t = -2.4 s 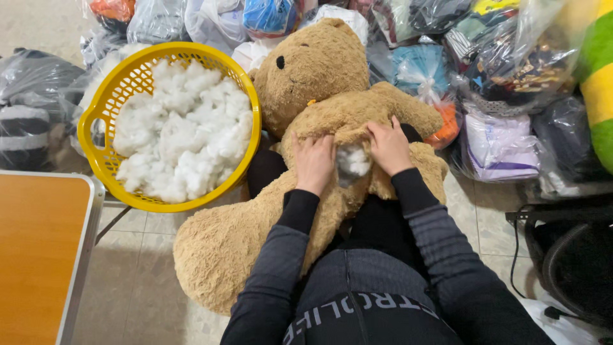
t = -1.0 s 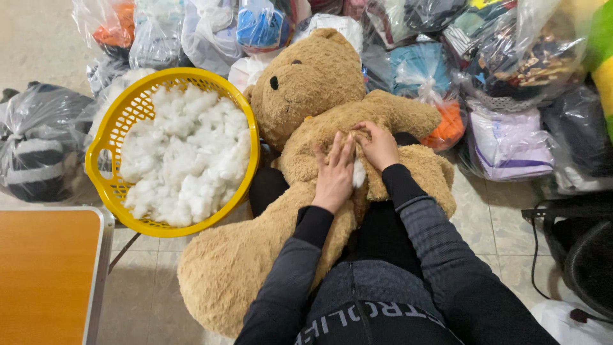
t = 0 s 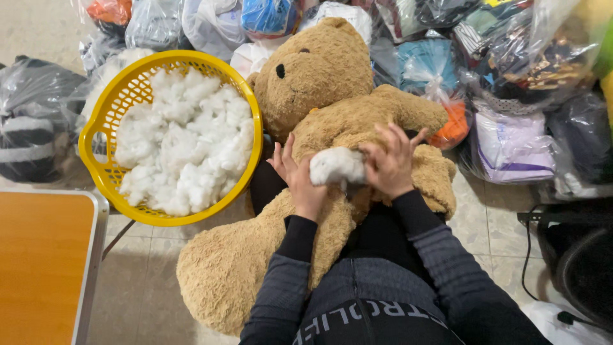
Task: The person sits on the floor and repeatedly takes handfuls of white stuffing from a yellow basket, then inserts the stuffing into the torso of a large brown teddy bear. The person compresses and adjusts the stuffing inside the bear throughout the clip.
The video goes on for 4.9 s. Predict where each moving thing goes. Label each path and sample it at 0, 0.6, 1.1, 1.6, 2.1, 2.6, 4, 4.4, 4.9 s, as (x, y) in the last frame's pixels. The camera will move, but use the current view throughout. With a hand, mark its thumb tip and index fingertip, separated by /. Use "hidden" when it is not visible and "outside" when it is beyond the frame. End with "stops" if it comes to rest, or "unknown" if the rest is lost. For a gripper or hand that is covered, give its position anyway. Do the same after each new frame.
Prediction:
large clump of white stuffing: (338, 166) (346, 159) (364, 183) (349, 181) (348, 168) (363, 174) (336, 173) (331, 165) (342, 168)
left hand: (325, 171)/(321, 159) (356, 182)/(337, 140) (349, 181)/(349, 176) (340, 175)/(337, 170) (327, 174)/(333, 158) (364, 187)/(357, 153) (334, 178)/(328, 165) (329, 171)/(316, 154) (318, 178)/(321, 169)
right hand: (365, 155)/(364, 147) (367, 156)/(365, 154) (380, 191)/(377, 187) (373, 191)/(365, 180) (362, 163)/(371, 148) (375, 185)/(380, 187) (370, 134)/(371, 128) (363, 179)/(366, 158) (376, 189)/(370, 185)

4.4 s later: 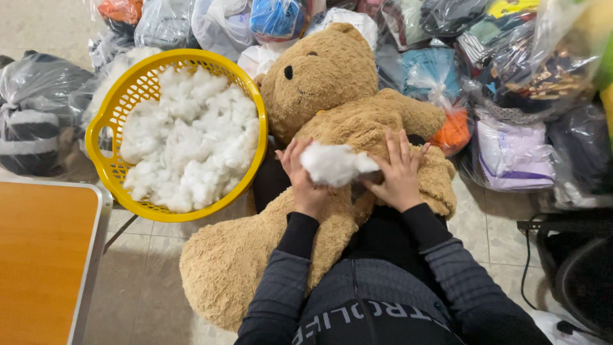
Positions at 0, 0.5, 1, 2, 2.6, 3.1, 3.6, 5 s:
large clump of white stuffing: (335, 164) (345, 168) (349, 168) (343, 170) (337, 170) (348, 165) (348, 168) (300, 159)
left hand: (332, 169)/(321, 152) (322, 177)/(325, 168) (325, 173)/(322, 152) (346, 176)/(340, 154) (337, 171)/(315, 146) (328, 177)/(339, 142) (373, 197)/(361, 149) (300, 165)/(282, 153)
right hand: (365, 179)/(369, 158) (379, 188)/(372, 184) (372, 179)/(372, 164) (365, 153)/(369, 143) (365, 138)/(373, 131) (377, 187)/(372, 170) (371, 183)/(367, 185) (332, 169)/(319, 153)

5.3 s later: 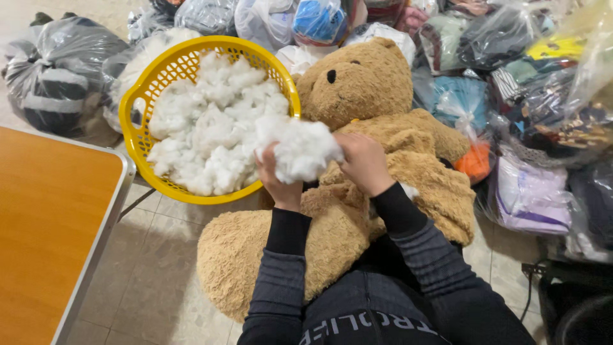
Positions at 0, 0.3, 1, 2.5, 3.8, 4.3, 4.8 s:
large brown teddy bear: (372, 159) (372, 159) (372, 159) (378, 166) (389, 170) (386, 167) (383, 167)
large clump of white stuffing: (298, 149) (223, 126) (238, 123) hidden hidden hidden hidden
small clump of white stuffing: hidden hidden hidden (389, 205) (396, 201) (377, 181) (368, 182)
left hand: (298, 154)/(276, 145) (237, 134)/(182, 143) (310, 151)/(294, 132) (380, 175)/(372, 179) (396, 213)/(405, 177) (379, 192)/(372, 166) (373, 189)/(369, 175)
right hand: (335, 154)/(330, 144) (267, 122)/(264, 76) (374, 167)/(375, 156) (400, 210)/(403, 211) (390, 221)/(422, 172) (410, 208)/(417, 190) (400, 202)/(410, 197)

